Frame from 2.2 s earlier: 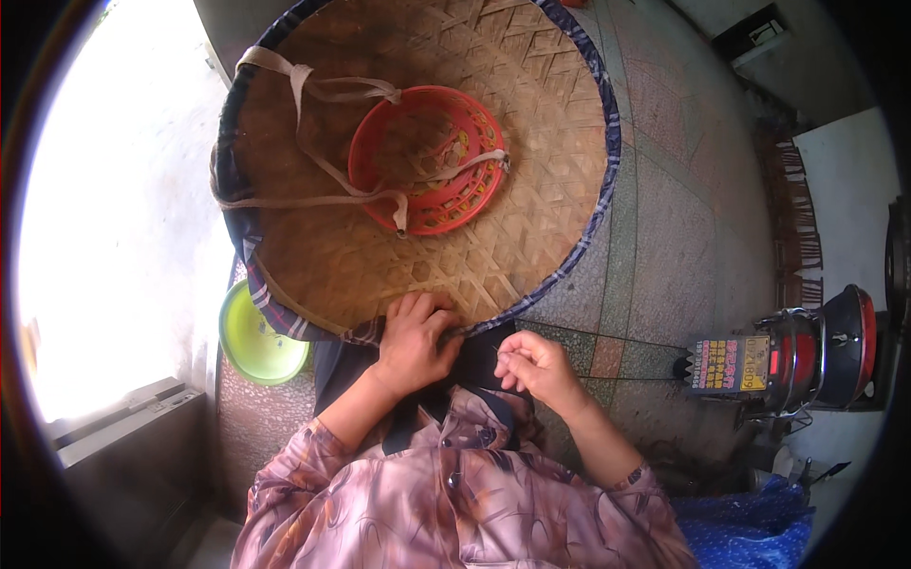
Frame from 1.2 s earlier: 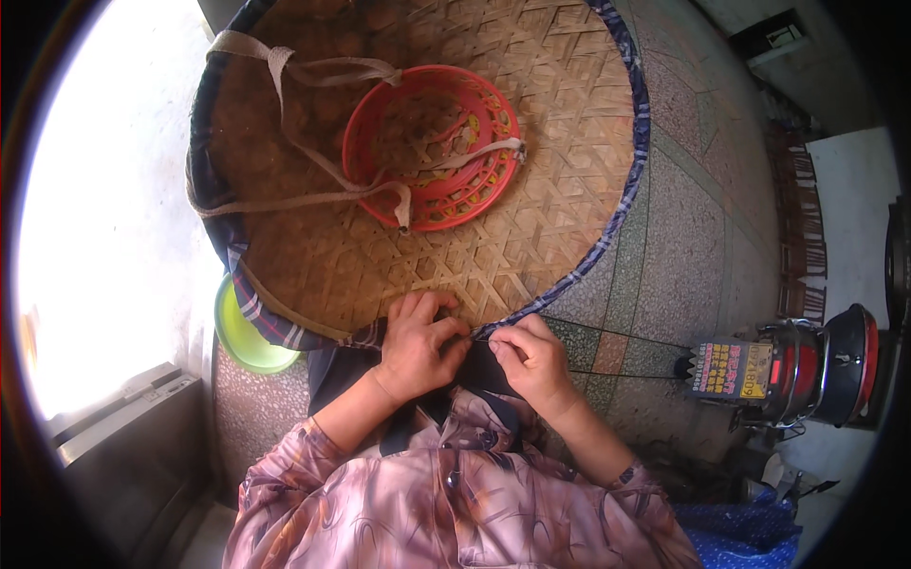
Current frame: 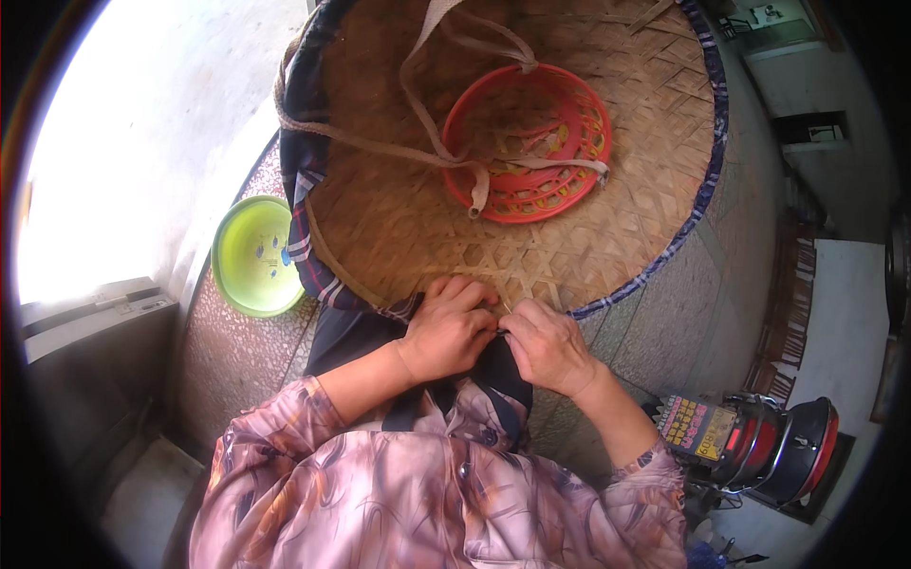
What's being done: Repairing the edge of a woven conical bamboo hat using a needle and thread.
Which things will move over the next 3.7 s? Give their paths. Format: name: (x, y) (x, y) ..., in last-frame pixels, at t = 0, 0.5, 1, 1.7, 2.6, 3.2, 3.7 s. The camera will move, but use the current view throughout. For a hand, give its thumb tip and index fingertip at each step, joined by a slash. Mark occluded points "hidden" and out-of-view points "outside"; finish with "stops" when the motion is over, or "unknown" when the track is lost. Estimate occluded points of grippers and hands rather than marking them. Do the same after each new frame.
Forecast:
sewing needle with thread: (505, 306) (519, 329) (532, 351) (509, 341) (504, 333) stops
right hand: (512, 335)/(507, 324) (513, 331)/(513, 325) (535, 351)/(534, 335) (516, 349)/(515, 341) (510, 341)/(511, 335) stops

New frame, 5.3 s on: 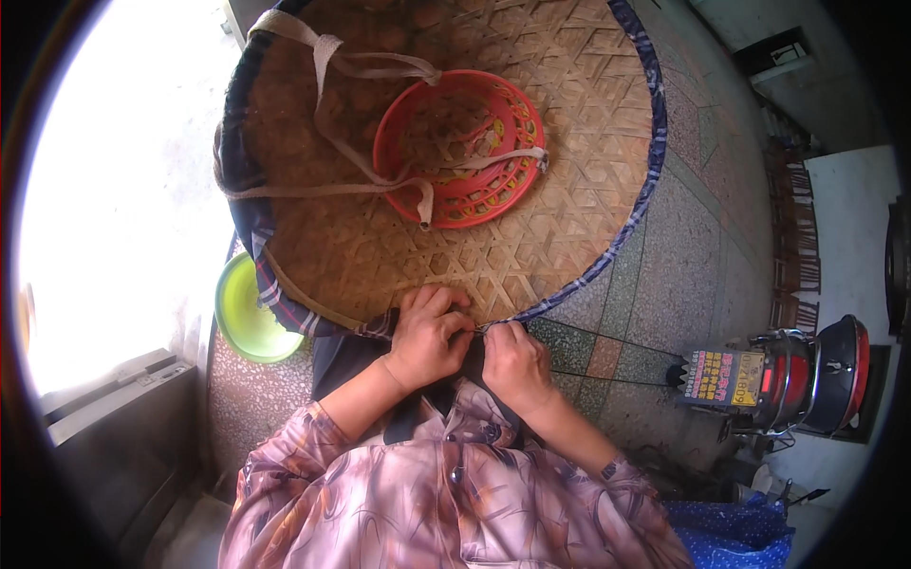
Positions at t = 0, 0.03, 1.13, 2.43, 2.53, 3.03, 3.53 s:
right hand: (489, 339)/(493, 339) (489, 340)/(493, 339) (481, 327)/(481, 322) (490, 288)/(493, 290) (490, 292)/(494, 289) (492, 298)/(496, 292) (493, 304)/(496, 300)

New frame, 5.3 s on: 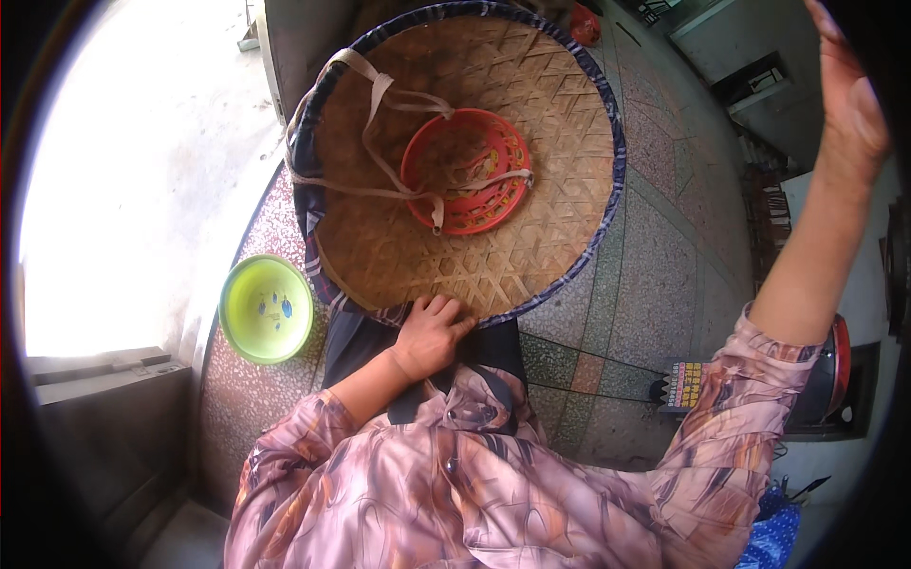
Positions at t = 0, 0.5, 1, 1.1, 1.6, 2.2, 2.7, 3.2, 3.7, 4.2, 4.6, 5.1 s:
left hand: (453, 341)/(473, 321) (453, 341)/(473, 322) (460, 336)/(479, 319) (454, 335)/(472, 317) (441, 329)/(460, 308) (407, 320)/(417, 292) (399, 293)/(398, 281) (424, 361)/(440, 337) (430, 349)/(435, 320) (443, 338)/(442, 319) (440, 341)/(438, 324) (437, 343)/(441, 326)

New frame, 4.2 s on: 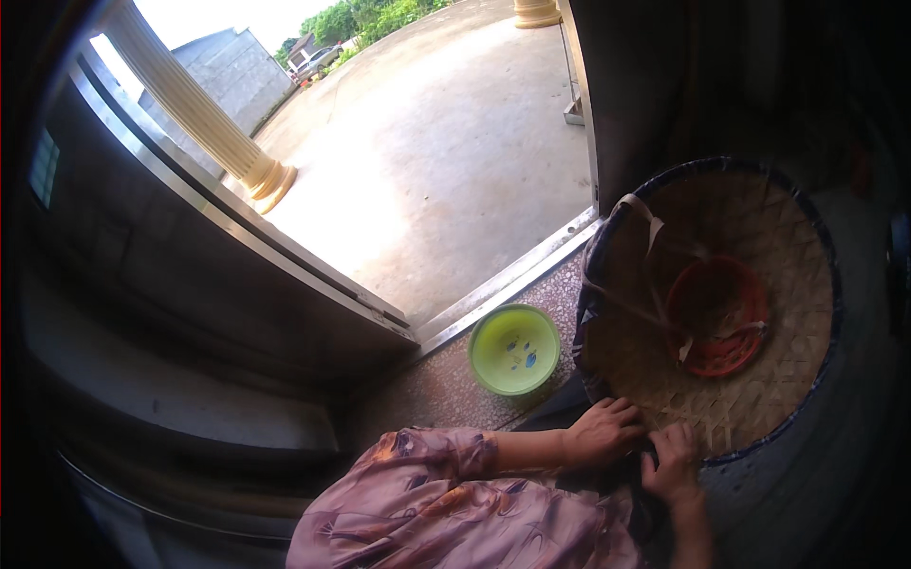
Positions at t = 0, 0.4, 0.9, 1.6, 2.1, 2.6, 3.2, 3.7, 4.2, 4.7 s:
sewing needle with thread: hidden hidden hidden hidden hidden (657, 431) (660, 436) (671, 430) (683, 433) (694, 437)
left hand: (631, 449)/(641, 433) (627, 449)/(636, 434) (624, 449)/(637, 438) (620, 446)/(629, 440) (627, 454)/(635, 445) (627, 450)/(637, 441) (633, 459)/(647, 445) (632, 454)/(639, 449) (634, 456)/(645, 444) (646, 462)/(648, 454)
right hand: (644, 459)/(652, 442) (643, 458)/(650, 445) (648, 453)/(652, 441) (648, 456)/(652, 449) (651, 458)/(657, 445) (653, 458)/(656, 456) (653, 461)/(658, 456) (664, 461)/(666, 452) (661, 454)/(664, 455) (687, 465)/(691, 452)

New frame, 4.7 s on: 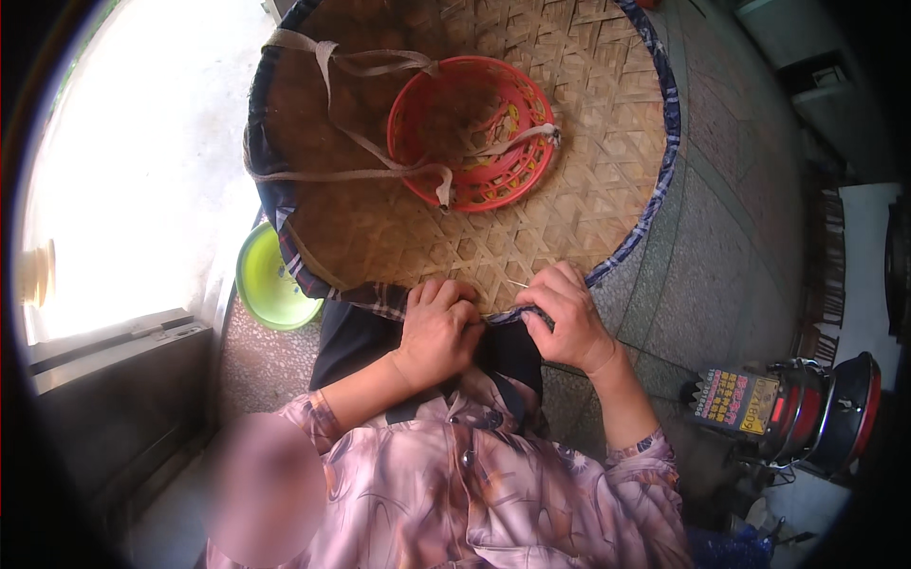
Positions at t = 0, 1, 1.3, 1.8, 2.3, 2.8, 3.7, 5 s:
sewing needle with thread: (517, 283) (569, 277) (585, 275) (550, 348) (518, 343) (518, 336) (508, 325) (505, 323)
left hand: (478, 330)/(473, 323) (490, 326)/(489, 315) (488, 326)/(486, 318) (490, 328)/(495, 314) (494, 326)/(493, 316) (496, 324)/(494, 316) (495, 328)/(495, 320) (489, 328)/(490, 315)
right hand: (527, 315)/(523, 302) (505, 314)/(509, 310) (563, 304)/(559, 296) (547, 340)/(543, 319) (522, 344)/(521, 341) (523, 341)/(521, 334) (513, 329)/(515, 324) (514, 333)/(513, 332)

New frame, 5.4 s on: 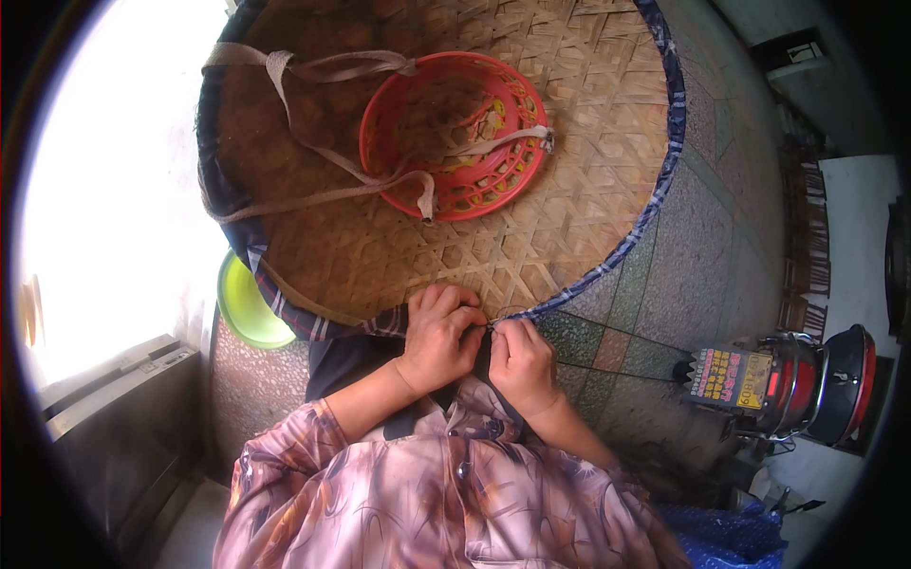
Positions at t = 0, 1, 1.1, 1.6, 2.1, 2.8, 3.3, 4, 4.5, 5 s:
left hand: (476, 332)/(478, 323) (474, 331)/(482, 313) (472, 334)/(476, 311) (459, 333)/(455, 316) (471, 338)/(472, 323) (469, 344)/(474, 331) (477, 348)/(493, 335) (503, 331)/(502, 324) stops
right hand: (499, 334)/(499, 333) (491, 314)/(493, 308) (484, 322)/(486, 319) (483, 314)/(487, 310) (496, 312)/(500, 306) (509, 319)/(519, 312) (507, 246)/(500, 257) (677, 212)/(652, 176) unknown

